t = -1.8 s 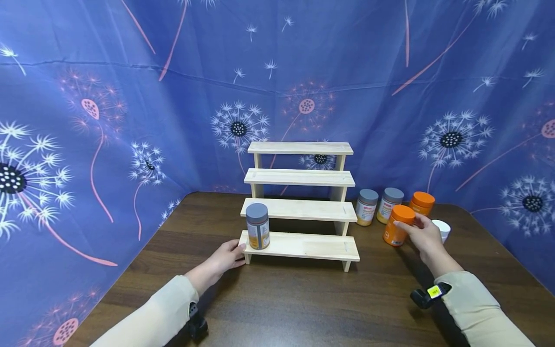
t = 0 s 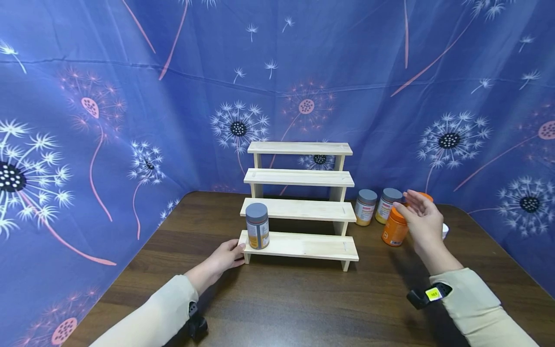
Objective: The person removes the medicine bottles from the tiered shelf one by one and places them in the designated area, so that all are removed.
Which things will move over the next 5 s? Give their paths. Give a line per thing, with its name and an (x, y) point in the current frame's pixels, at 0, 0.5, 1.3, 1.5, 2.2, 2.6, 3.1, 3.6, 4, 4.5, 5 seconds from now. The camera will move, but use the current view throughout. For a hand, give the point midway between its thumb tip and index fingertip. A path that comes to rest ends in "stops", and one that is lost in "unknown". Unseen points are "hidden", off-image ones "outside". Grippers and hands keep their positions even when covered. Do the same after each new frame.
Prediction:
right hand: (411, 196) (391, 197) (367, 202) (365, 202) (348, 205) (339, 206) (328, 209) (315, 209) (301, 212) (286, 217) (275, 218)

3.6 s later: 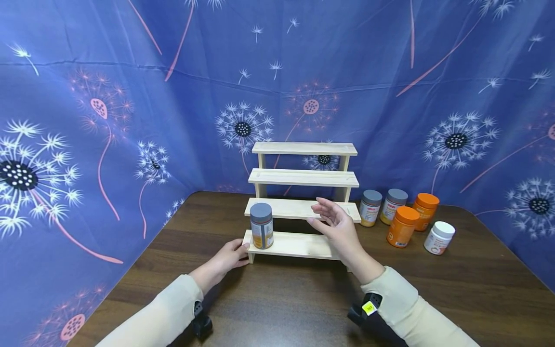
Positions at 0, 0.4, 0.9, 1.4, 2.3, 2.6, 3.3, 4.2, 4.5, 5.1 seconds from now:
gray-lidded medicine bottle with white and orange label: (262, 226) (262, 226) (262, 226) (262, 226) (260, 226) (259, 228) (264, 239) (286, 236) (295, 233) (323, 225)
right hand: (319, 210) (305, 212) (290, 216) (279, 218) (263, 220) (261, 221) (266, 230) (289, 228) (299, 226) (330, 217)

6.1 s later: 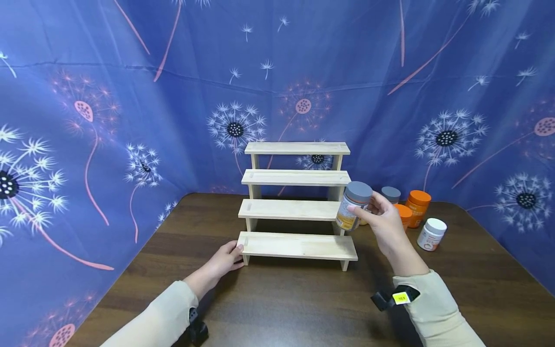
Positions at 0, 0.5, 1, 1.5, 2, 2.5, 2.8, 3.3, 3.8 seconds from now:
gray-lidded medicine bottle with white and orange label: (353, 206) (366, 203) (374, 203) (373, 211) (370, 220) (369, 226) stops
right hand: (362, 197) (376, 195) (385, 194) (382, 203) (381, 213) (380, 221) (381, 221) (380, 222) (384, 215)

